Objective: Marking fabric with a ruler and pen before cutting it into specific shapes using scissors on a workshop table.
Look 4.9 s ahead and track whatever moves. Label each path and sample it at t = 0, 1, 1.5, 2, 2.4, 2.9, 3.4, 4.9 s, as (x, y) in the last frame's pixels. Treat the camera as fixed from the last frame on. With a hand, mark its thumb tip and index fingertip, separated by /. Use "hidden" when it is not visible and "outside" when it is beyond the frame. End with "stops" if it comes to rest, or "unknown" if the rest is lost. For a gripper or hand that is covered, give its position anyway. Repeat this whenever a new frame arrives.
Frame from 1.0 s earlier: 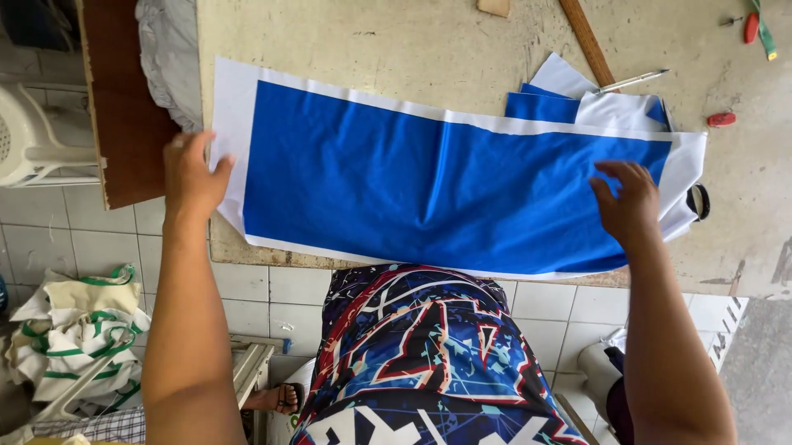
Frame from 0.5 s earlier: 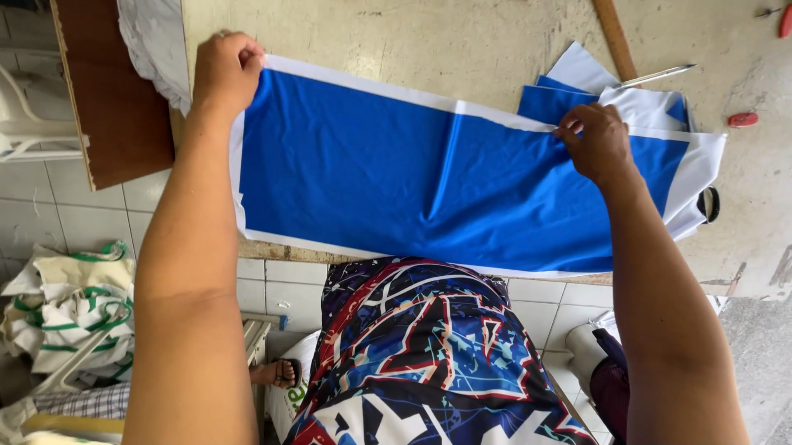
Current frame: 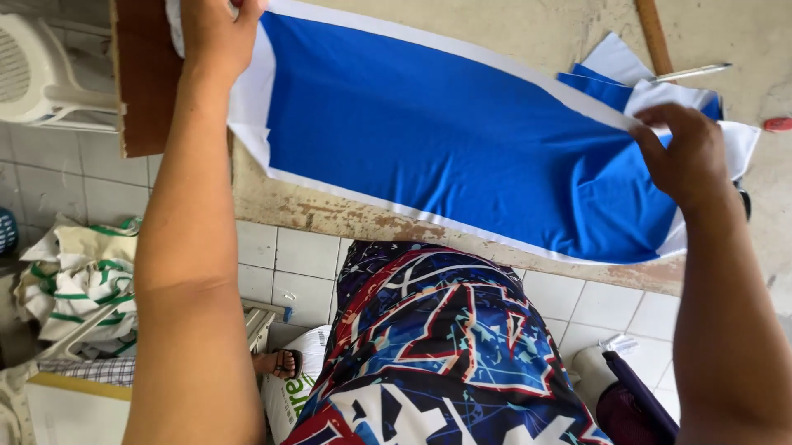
long blue fabric panel with white border and back: (464, 142) (462, 166) (459, 152) (448, 182) (442, 195) (438, 172) (443, 163) (414, 181)
left hand: outside/(238, 6) (277, 44)/(270, 35) (240, 25)/(234, 36) (259, 104)/(261, 108) (239, 146)/(237, 146) (211, 87)/(212, 94) (216, 54)/(213, 65) (235, 155)/(231, 147)
right hand: (634, 127)/(642, 121) (605, 159)/(607, 148) (576, 153)/(580, 146) (590, 179)/(599, 177) (564, 204)/(571, 203) (624, 163)/(635, 163) (626, 200)/(623, 199) (582, 245)/(577, 243)

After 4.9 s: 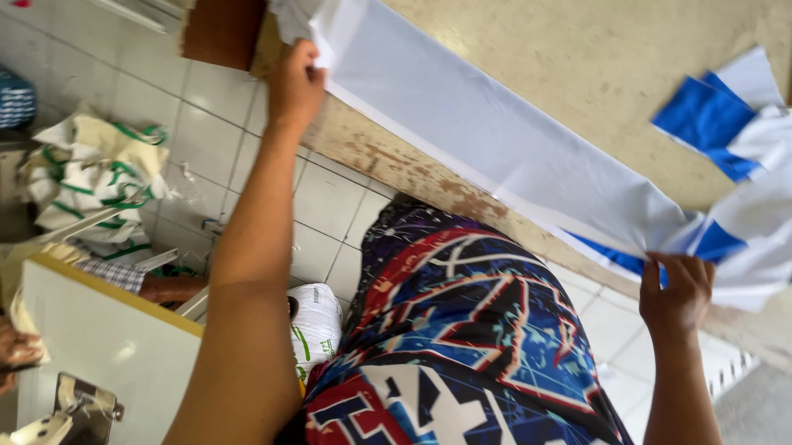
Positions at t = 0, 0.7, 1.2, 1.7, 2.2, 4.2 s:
long blue fabric panel with white border and back: (501, 148) (521, 145) (516, 141) (529, 149) (554, 167) (554, 167)
small white fabric piece: (767, 138) (767, 138) (767, 138) (767, 138) (767, 138) (433, 111)
left hand: (317, 71)/(316, 60) (321, 62)/(321, 50) (322, 63)/(323, 44) (452, 119)/(442, 48) (478, 138)/(472, 71) (389, 92)/(380, 95)
right hand: (655, 259)/(650, 256) (642, 266)/(639, 264) (614, 265)/(617, 260) (611, 237)/(661, 220) (728, 188)/(734, 192) (742, 251)/(744, 240)

